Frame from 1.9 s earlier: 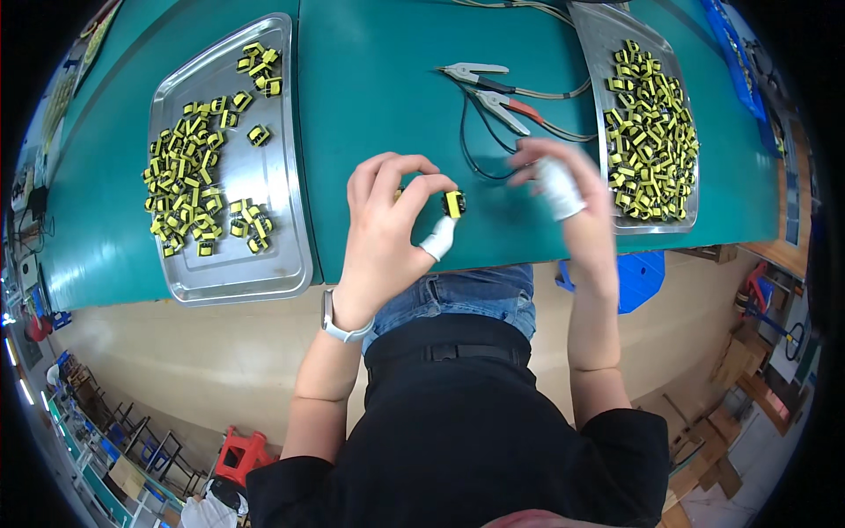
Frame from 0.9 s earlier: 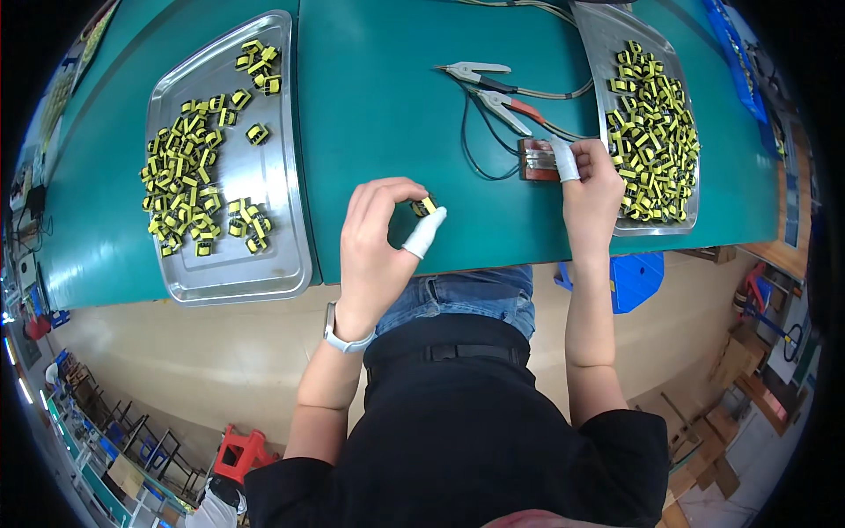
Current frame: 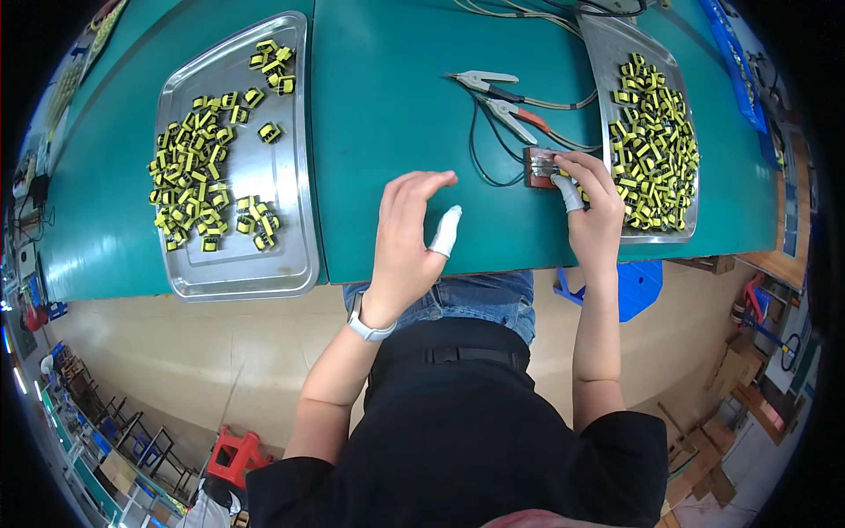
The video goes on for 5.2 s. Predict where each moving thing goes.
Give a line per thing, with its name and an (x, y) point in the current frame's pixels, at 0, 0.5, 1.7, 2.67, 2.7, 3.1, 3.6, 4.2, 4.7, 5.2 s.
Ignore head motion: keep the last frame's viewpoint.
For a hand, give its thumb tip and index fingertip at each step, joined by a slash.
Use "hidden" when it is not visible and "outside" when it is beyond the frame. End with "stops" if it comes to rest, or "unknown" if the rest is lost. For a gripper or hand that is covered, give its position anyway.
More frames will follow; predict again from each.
handful of yellow and black transformers: hidden hidden hidden hidden hidden hidden hidden hidden (270, 166) (293, 156)
left hand: (451, 212)/(449, 177) (452, 213)/(455, 185) (186, 216)/(146, 209) (196, 174)/(192, 147) (200, 175)/(193, 149) (225, 208)/(204, 174) (251, 251)/(205, 227) (280, 232)/(220, 215) (285, 231)/(235, 202) (286, 232)/(257, 178)
right hand: (565, 185)/(560, 159) (567, 177)/(566, 155) (470, 94)/(490, 39) (249, 152)/(234, 126) (251, 160)/(237, 131) (295, 231)/(247, 152) (288, 207)/(247, 159) (288, 178)/(239, 153) (301, 182)/(252, 166) (316, 175)/(278, 157)

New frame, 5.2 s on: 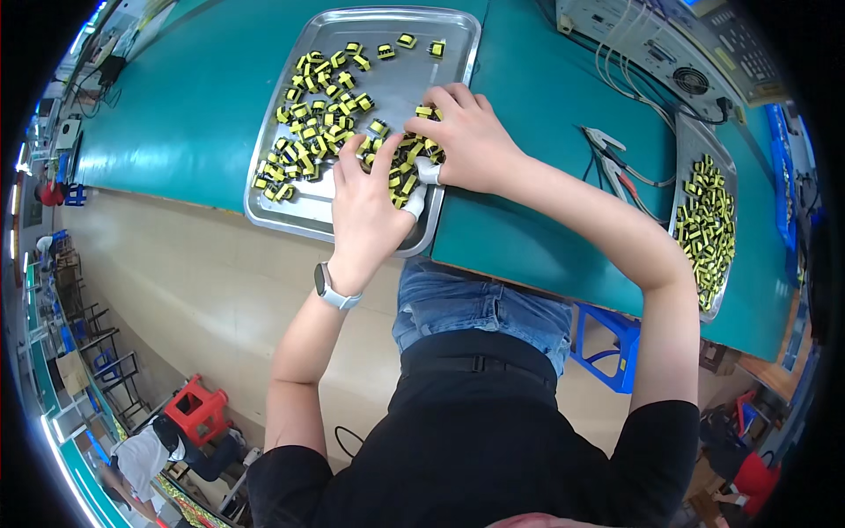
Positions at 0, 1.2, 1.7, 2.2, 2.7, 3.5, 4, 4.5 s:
handful of yellow and black transformers: (425, 135) (491, 137) (495, 135) (483, 141) (481, 143) (522, 174) (551, 210) (563, 192)
handful of yellow and black transformers: (401, 172) (414, 116) (401, 129) (398, 125) (400, 135) (448, 108) (522, 154) (524, 149)
left hand: (394, 198)/(395, 136) (422, 136)/(433, 102) (396, 151)/(432, 108) (407, 146)/(428, 115) (401, 156)/(427, 125) (467, 131)/(480, 98) (517, 178)/(556, 154) (545, 210)/(564, 161)
right hand: (438, 160)/(413, 129) (459, 194)/(463, 131) (443, 191)/(458, 133) (472, 176)/(456, 137) (472, 180)/(458, 145) (494, 200)/(496, 172) (521, 244)/(533, 198) (584, 182)/(581, 141)

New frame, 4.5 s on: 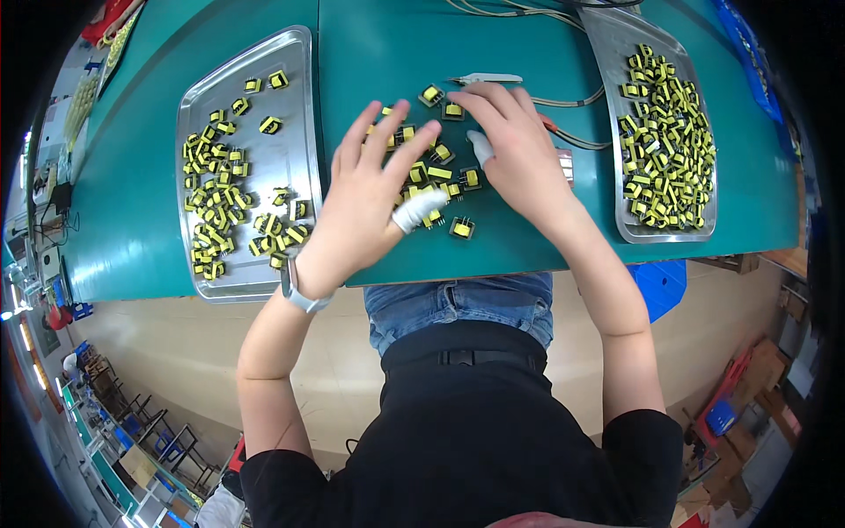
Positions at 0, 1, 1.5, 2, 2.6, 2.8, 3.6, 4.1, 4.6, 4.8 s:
yellow and black transformer: (453, 111) (582, 171) (567, 188) hidden hidden hidden hidden hidden hidden hidden
yellow and black transformer: (462, 228) (493, 238) (505, 238) (572, 183) (572, 186) (538, 214) (601, 174) hidden hidden hidden
yellow and black transformer: (470, 178) (470, 178) (470, 178) (480, 189) (493, 205) (504, 213) (573, 168) (533, 215) hidden hidden
yellow and black transformer: hidden hidden hidden hidden hidden hidden (456, 196) (506, 217) (521, 209) (522, 205)
left hand: (437, 195)/(438, 131) (473, 259)/(516, 235) (484, 247)/(514, 218) (479, 208)/(489, 161) (488, 218)/(500, 180) (493, 226)/(517, 187) (424, 207)/(454, 182) (488, 232)/(502, 202) (486, 214)/(520, 188) (488, 200)/(520, 176)
right hand: (485, 138)/(457, 96) (590, 190)/(580, 160) (587, 192)/(562, 170) (576, 170)/(573, 167) (576, 171)/(560, 171) (517, 212)/(517, 198) (576, 161)/(576, 156) (558, 188)/(537, 188) (519, 201)/(512, 193) (528, 203)/(524, 189)

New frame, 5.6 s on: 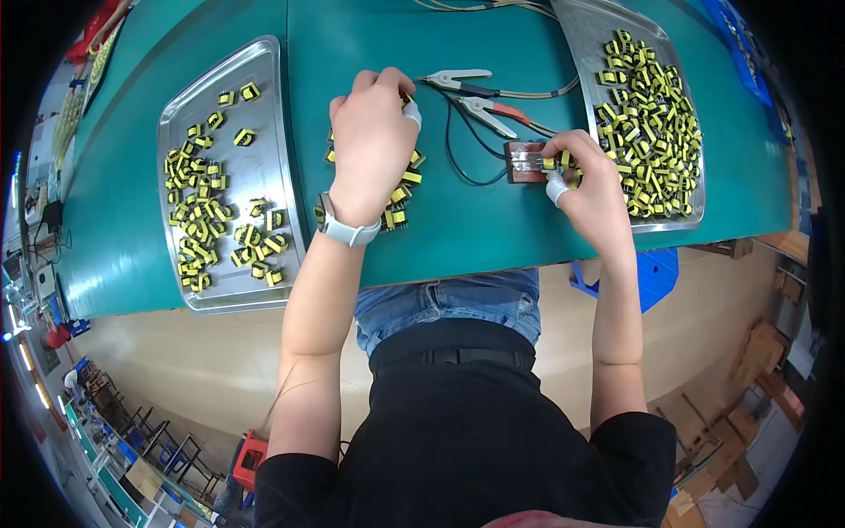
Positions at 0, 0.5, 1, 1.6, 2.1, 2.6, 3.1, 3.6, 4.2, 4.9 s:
yellow and black transformer: (551, 164) (549, 160) (514, 181) hidden hidden hidden hidden hidden hidden hidden
yellow and black transformer: (407, 100) (455, 163) (490, 194) (544, 163) (549, 160) hidden hidden hidden hidden hidden
yellow and black transformer: hidden hidden hidden hidden hidden (460, 182) (472, 200) (476, 210) (546, 169) (524, 214)
yellow and black transformer: hidden hidden hidden hidden hidden hidden hidden (419, 235) (475, 231) (504, 240)
left hand: (404, 111)/(407, 90) (462, 180)/(453, 138) (489, 214)/(482, 168) (422, 192)/(443, 144) (406, 184)/(409, 125) (433, 205)/(459, 169) (404, 241)/(423, 213) (431, 255)/(427, 237) (467, 251)/(477, 227) (496, 252)/(504, 220)
right hand: (559, 180)/(552, 156) (557, 176)/(551, 152) (537, 176)/(493, 166) (545, 158)/(547, 151) (554, 152)/(558, 151) (584, 157)/(590, 144) (649, 110)/(665, 92) (500, 228)/(480, 205) (545, 189)/(542, 161) (529, 224)/(517, 203)

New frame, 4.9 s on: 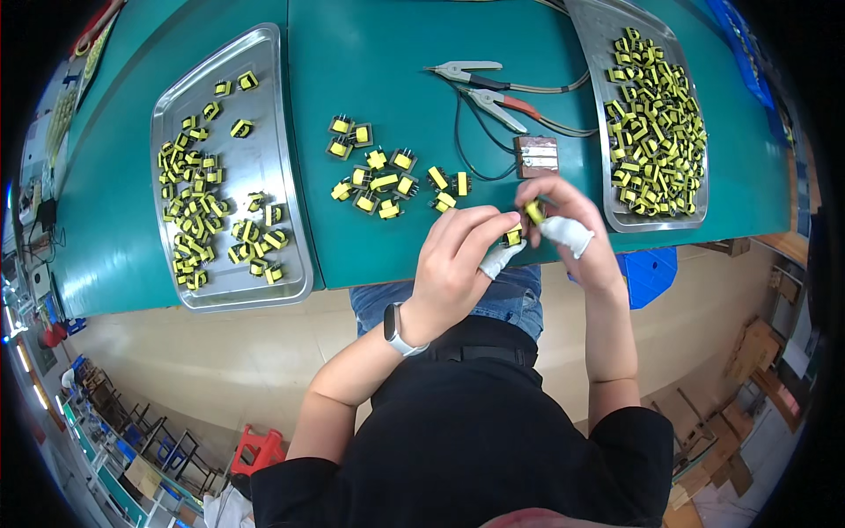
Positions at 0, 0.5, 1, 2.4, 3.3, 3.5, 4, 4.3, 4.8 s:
yellow and black transformer: (533, 211) (554, 205) (572, 199) hidden hidden hidden hidden hidden hidden
yellow and black transformer: (512, 236) (561, 158) (566, 174) hidden hidden hidden hidden hidden hidden
yellow and black transformer: (444, 202) (444, 202) hidden (559, 164) hidden hidden hidden hidden hidden
yellow and black transformer: (461, 183) (461, 183) (461, 183) (475, 195) (557, 158) (555, 154) hidden hidden hidden
yellow and black transformer: hidden hidden hidden hidden (445, 209) (457, 212) (475, 215) (481, 210) (574, 157)
left hand: (502, 248)/(513, 217) (503, 244)/(549, 209) (489, 234)/(519, 199) (489, 213)/(482, 169) (418, 218)/(458, 188) (418, 212)/(455, 193) (435, 222)/(454, 185) (418, 211)/(418, 152) (427, 204)/(451, 166)
right hand: (538, 221)/(526, 199) (563, 151)/(564, 141) (573, 155)/(541, 157) (563, 155)/(552, 152) (555, 172)/(556, 151) (565, 165)/(563, 144) (584, 154)/(603, 129) (479, 229)/(485, 200) (569, 171)/(580, 150)

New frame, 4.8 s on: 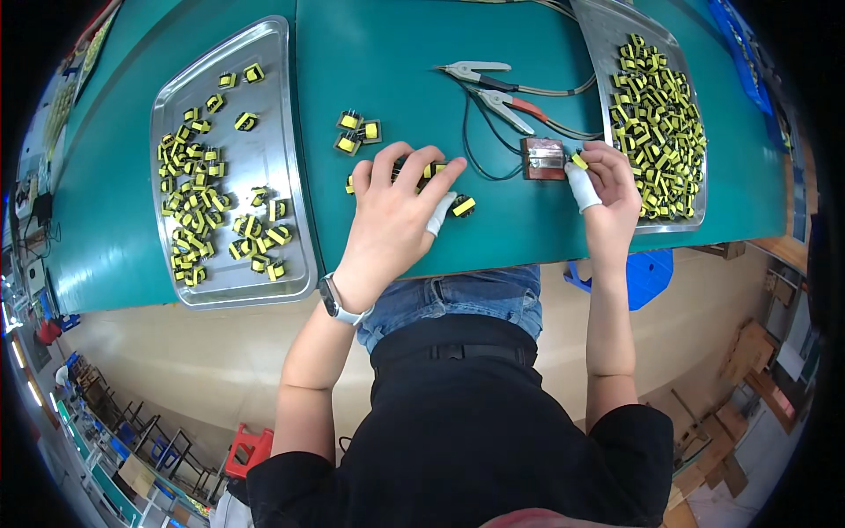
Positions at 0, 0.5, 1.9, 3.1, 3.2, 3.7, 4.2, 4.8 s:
yellow and black transformer: (463, 206) (469, 208) (562, 165) hidden hidden hidden hidden hidden
yellow and black transformer: hidden hidden (484, 200) (562, 185) (542, 199) hidden hidden hidden
yellow and black transformer: hidden hidden hidden (458, 201) (472, 205) (509, 198) (560, 160) (507, 191)
yellow and black transformer: hidden hidden hidden hidden hidden hidden (435, 176) (478, 209)
left hand: (433, 203)/(459, 166) (444, 219)/(477, 194) (484, 212)/(488, 187) (451, 216)/(459, 188) (469, 222)/(473, 192) (475, 217)/(474, 173) (439, 187)/(435, 158) (478, 224)/(489, 175)
right hand: (573, 173)/(585, 153) (581, 187)/(568, 155) (569, 148)/(553, 148) (576, 187)/(548, 170) (570, 191)/(529, 183) (525, 190)/(513, 175) (563, 154)/(565, 150) (504, 197)/(496, 178)

